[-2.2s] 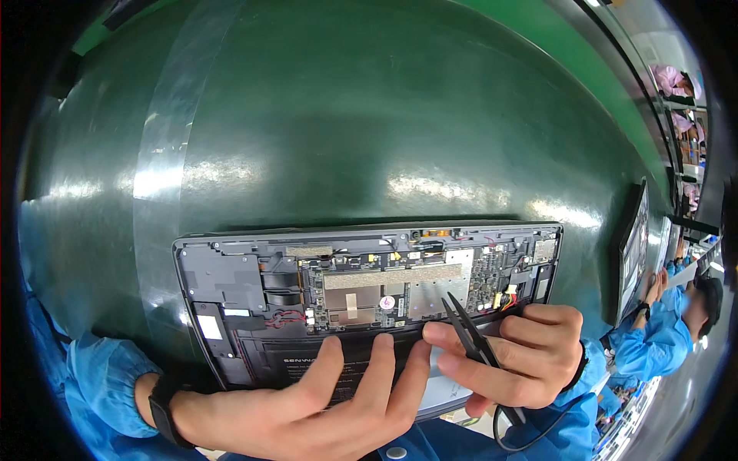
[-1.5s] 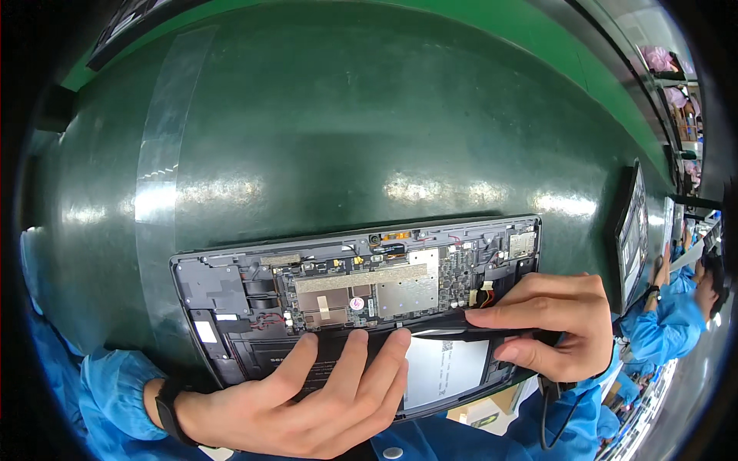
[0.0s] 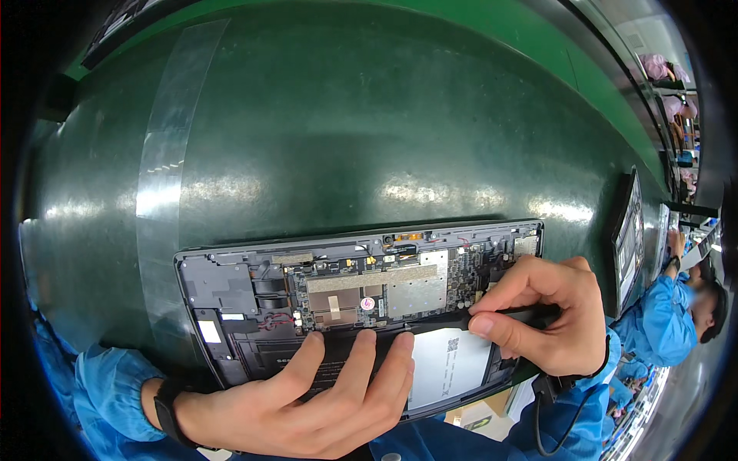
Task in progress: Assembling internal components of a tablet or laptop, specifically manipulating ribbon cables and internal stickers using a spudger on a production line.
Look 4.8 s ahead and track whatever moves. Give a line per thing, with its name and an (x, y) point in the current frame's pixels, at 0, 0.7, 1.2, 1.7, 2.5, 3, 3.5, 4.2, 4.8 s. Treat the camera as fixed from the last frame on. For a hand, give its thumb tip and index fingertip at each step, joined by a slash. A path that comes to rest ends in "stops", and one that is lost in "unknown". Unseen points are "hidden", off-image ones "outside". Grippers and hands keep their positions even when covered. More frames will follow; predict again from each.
right hand: (475, 325)/(485, 311) (479, 315)/(481, 311) (478, 314)/(482, 311) (479, 313)/(483, 313) (476, 318)/(486, 317) (485, 308)/(489, 308) (484, 315)/(493, 315) (488, 318)/(499, 317) (484, 313)/(497, 314)

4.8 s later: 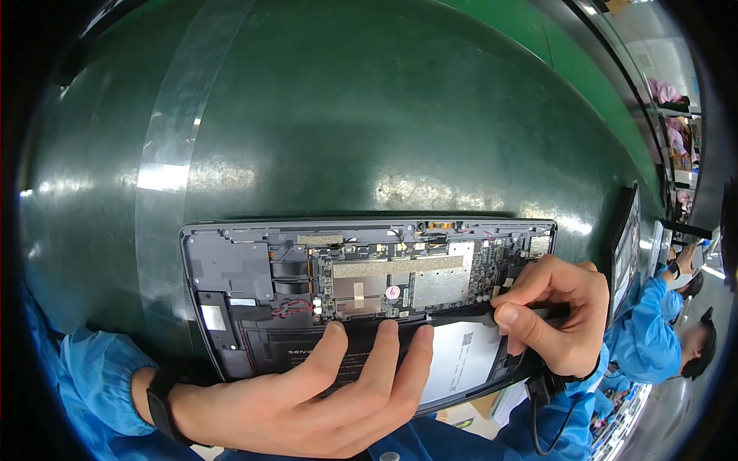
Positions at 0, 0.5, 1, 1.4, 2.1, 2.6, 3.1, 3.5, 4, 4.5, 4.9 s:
black tweezers: (502, 313) (507, 310) (505, 309) (552, 337) hidden hidden hidden hidden hidden hidden hidden
left hand: (393, 406)/(401, 355) (396, 402)/(405, 354) (387, 404)/(400, 355) (388, 403)/(398, 346) (384, 412)/(390, 352) (379, 417)/(379, 357) (378, 422)/(366, 361) (380, 417)/(374, 358) (383, 412)/(390, 355) (384, 405)/(389, 350) outside/(395, 423)
right hand: (494, 310)/(506, 311) (497, 305)/(501, 303) (493, 303)/(497, 303) (525, 373)/(525, 289) (435, 347)/(441, 316) (431, 342)/(431, 319) (425, 341)/(428, 316) (439, 337)/(430, 315) (449, 337)/(431, 313) (483, 355)/(440, 308) (490, 425)/(518, 388)

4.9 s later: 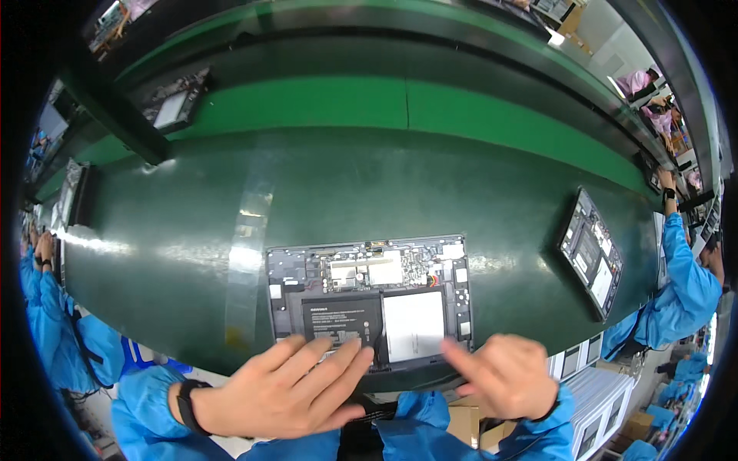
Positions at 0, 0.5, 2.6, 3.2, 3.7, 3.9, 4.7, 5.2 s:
black tweezers: hidden (393, 439) (256, 329) (265, 323) (264, 321) (266, 319) (264, 322) (367, 331)
small yellow tape piece: hidden (240, 338) (240, 338) (240, 338) (240, 338) (240, 338) (239, 343) (296, 342)
left hand: (352, 408)/(357, 354) (344, 445)/(343, 436) (269, 381)/(254, 353) (270, 384)/(253, 353) unknown
right hand: (453, 392)/(449, 341) (359, 452)/(351, 438) (243, 332)/(249, 321) (251, 328)/(255, 317) (252, 327)/(255, 316) (256, 327)/(259, 316) (253, 327)/(257, 317) (348, 328)/(353, 315)

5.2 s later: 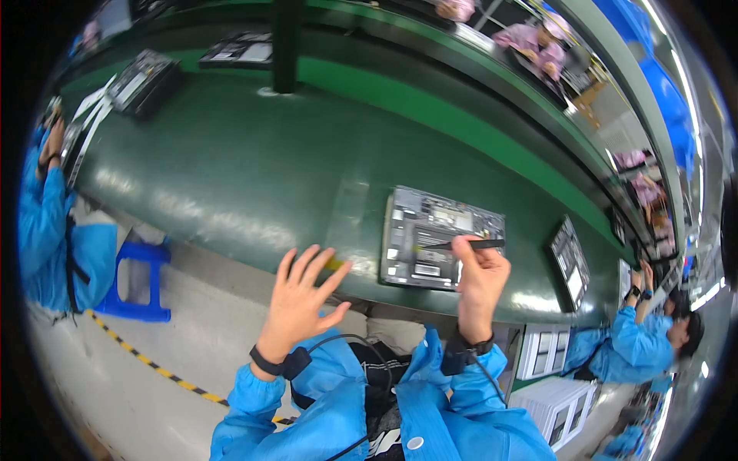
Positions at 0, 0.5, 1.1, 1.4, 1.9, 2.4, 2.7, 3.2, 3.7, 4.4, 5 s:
black tweezers: (467, 244) (505, 255) (481, 243) (479, 245) (508, 242) (499, 255) (469, 242) (362, 237) stops
small yellow tape piece: (416, 248) (473, 254) (453, 255) (452, 256) hidden hidden hidden (458, 256) stops
left hand: (340, 305)/(349, 267) (429, 289)/(450, 259) (436, 298)/(446, 267) (431, 299)/(446, 269) (436, 299)/(448, 270) (433, 292)/(455, 266) (319, 295)/(329, 265) (336, 308)/(338, 270) (346, 306)/(342, 269) stops
right hand: (458, 240)/(457, 236) (504, 249)/(500, 247) (476, 239)/(473, 240) (474, 240)/(469, 242) (504, 238)/(500, 237) (494, 252)/(489, 248) (458, 242)/(454, 235) (350, 242)/(355, 236) (350, 242)/(355, 238) (351, 245)/(354, 239) (355, 237)/(356, 235)

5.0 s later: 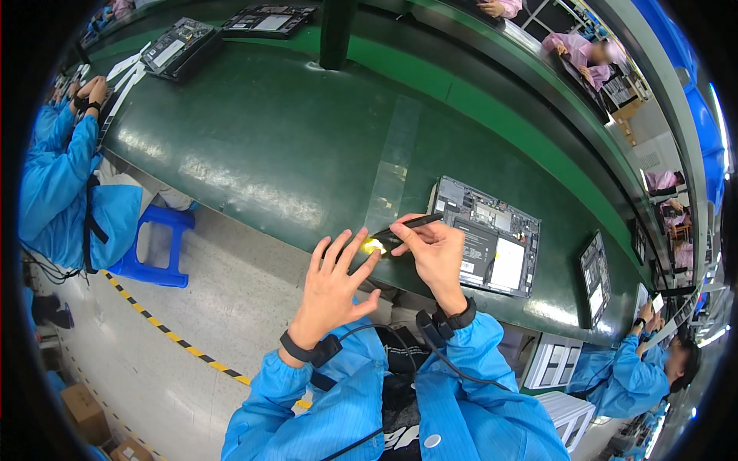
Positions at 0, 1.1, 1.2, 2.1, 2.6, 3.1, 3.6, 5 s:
black tweezers: (407, 226) (566, 235) (563, 227) (538, 208) (533, 206) (534, 207) (533, 206) (543, 253)
small yellow tape piece: (370, 244) (546, 239) (545, 234) (531, 230) (528, 229) (528, 229) (528, 229) (518, 241)
left hand: (372, 291)/(379, 254) (505, 255)/(527, 235) (499, 259)/(520, 240) (502, 267)/(507, 253) (499, 266)/(506, 255) (497, 266)/(505, 255) (504, 266)/(508, 253) (506, 269)/(507, 258)
right hand: (396, 224)/(396, 221) (567, 229)/(562, 229) (563, 222)/(559, 222) (531, 215)/(531, 213) (527, 216)/(527, 213) (527, 216)/(527, 213) (527, 216)/(526, 212) (532, 260)/(538, 245)

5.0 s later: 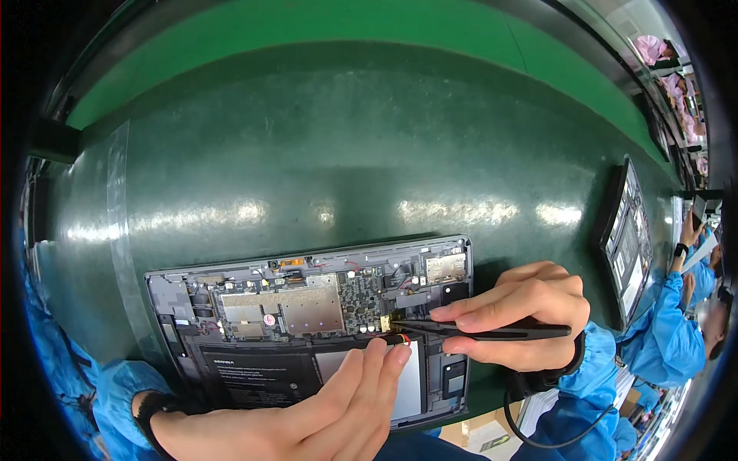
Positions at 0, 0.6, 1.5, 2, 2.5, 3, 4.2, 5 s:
black tweezers: (484, 331) (483, 330) (548, 229) (550, 201) (546, 216) (548, 226) (548, 235) (513, 198)
left hand: (354, 414)/(366, 374) (349, 409)/(366, 363) (392, 300)/(409, 236) (236, 400)/(224, 372) (271, 391)/(305, 356) (282, 393)/(302, 351) (281, 396)/(297, 354) (265, 365)/(280, 323)
right hand: (454, 348)/(460, 319) (452, 344)/(462, 324) (542, 221)/(538, 209) (556, 189)/(537, 189) (560, 200)/(542, 202) (571, 207)/(553, 206) (573, 218)/(554, 218) (516, 183)/(502, 191)

